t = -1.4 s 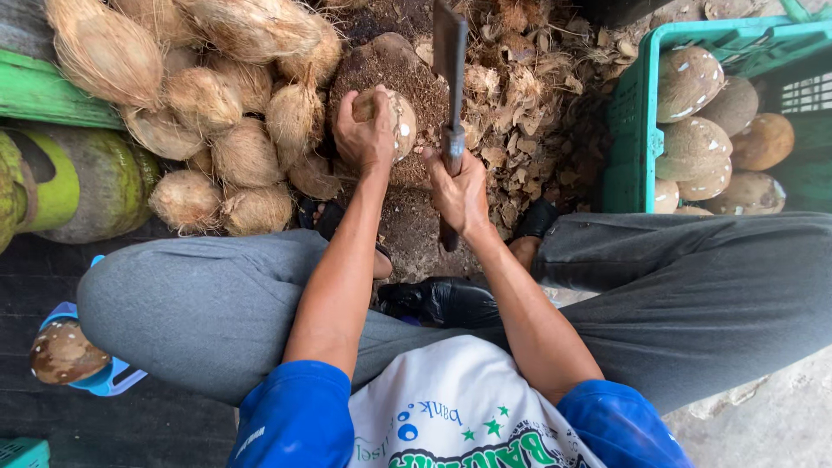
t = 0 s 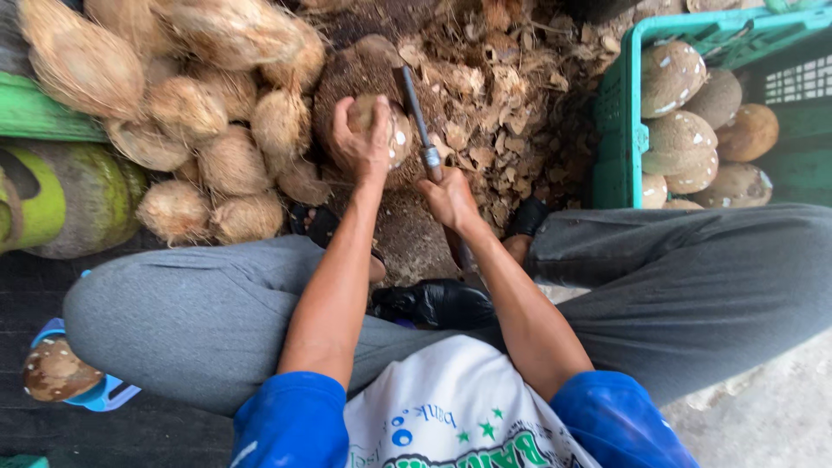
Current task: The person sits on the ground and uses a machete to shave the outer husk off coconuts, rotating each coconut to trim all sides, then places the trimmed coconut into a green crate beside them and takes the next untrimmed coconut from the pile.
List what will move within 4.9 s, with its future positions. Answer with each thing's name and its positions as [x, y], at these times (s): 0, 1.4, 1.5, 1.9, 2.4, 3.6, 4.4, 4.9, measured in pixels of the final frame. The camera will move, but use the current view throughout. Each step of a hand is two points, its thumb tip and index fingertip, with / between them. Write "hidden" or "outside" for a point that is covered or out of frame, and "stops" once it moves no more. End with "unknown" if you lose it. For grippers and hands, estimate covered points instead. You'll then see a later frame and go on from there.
machete with wooden handle: [428, 149] [433, 153] [426, 161] [434, 155] [528, 112] [474, 118] [450, 132] [430, 150]
partly shelled coconut: [380, 130] [376, 131] [374, 131] [361, 124] [359, 117] [385, 129] stops
left hand: [383, 97]/[357, 97] [374, 99]/[348, 102] [374, 97]/[347, 97] [354, 76]/[347, 86] [387, 110]/[343, 81] [375, 81]/[371, 86] [374, 85]/[376, 92] [380, 87]/[379, 91]
right hand: [415, 173]/[426, 189] [413, 181]/[419, 194] [408, 188]/[419, 202] [438, 182]/[434, 184] [498, 130]/[499, 137] [445, 153]/[456, 176] [426, 164]/[437, 183] [427, 168]/[434, 181]

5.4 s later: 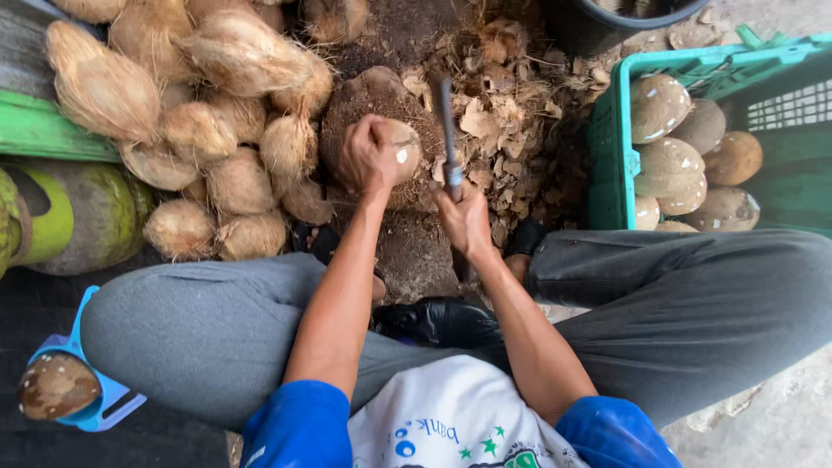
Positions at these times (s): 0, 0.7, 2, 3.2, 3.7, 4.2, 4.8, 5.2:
machete with wooden handle: [451, 165] [439, 170] [432, 176] [459, 145] [446, 164] [455, 148] [432, 176] [432, 175]
partly shelled coconut: [387, 151] [391, 149] [378, 153] [368, 148] [384, 147] [383, 149] [379, 149] [375, 149]
left hand: [380, 111]/[380, 116] [384, 109]/[376, 110] [356, 117]/[361, 116] [386, 124]/[354, 110] [376, 99]/[376, 115] [374, 107]/[373, 117] [369, 109]/[372, 116] [361, 112]/[363, 119]
right hand: [432, 186]/[441, 201] [422, 192]/[435, 209] [415, 196]/[428, 213] [441, 167]/[450, 175] [432, 185]/[438, 203] [431, 178]/[442, 199] [420, 197]/[424, 212] [412, 200]/[421, 218]

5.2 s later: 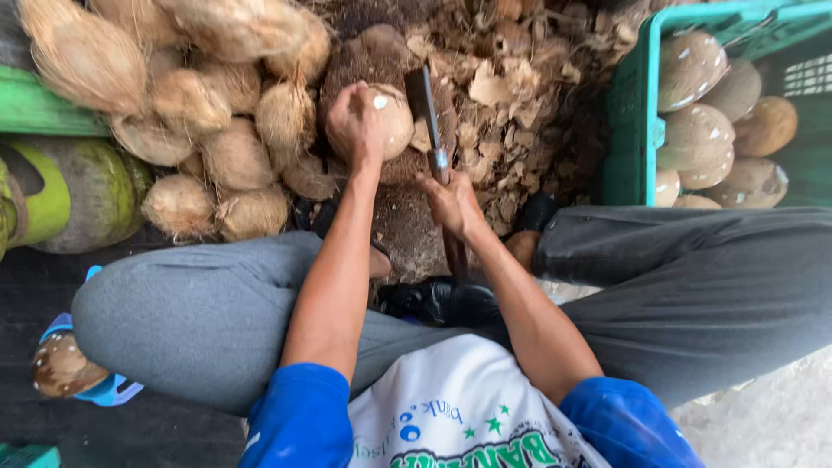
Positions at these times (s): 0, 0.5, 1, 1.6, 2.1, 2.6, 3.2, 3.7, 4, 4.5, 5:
machete with wooden handle: [437, 151] [451, 140] [468, 130] [436, 148] [438, 152] [444, 158] [481, 113] [459, 133] [442, 148] [450, 133] [434, 149]
left hand: [361, 83]/[363, 91] [357, 95]/[359, 90] [403, 96]/[365, 84] [367, 80]/[364, 100] [375, 88]/[372, 100] [384, 81]/[359, 77] [378, 80]/[365, 95] [363, 77]/[369, 110] [366, 79]/[370, 111] [362, 79]/[368, 110] [411, 123]/[368, 85]
right hand: [416, 177]/[426, 196] [428, 161]/[436, 182] [454, 158]/[456, 169] [421, 175]/[426, 188] [434, 186]/[435, 191] [434, 190]/[446, 196] [461, 141]/[466, 157] [435, 162]/[445, 179] [427, 167]/[431, 181] [433, 164]/[441, 176] [422, 175]/[435, 189]

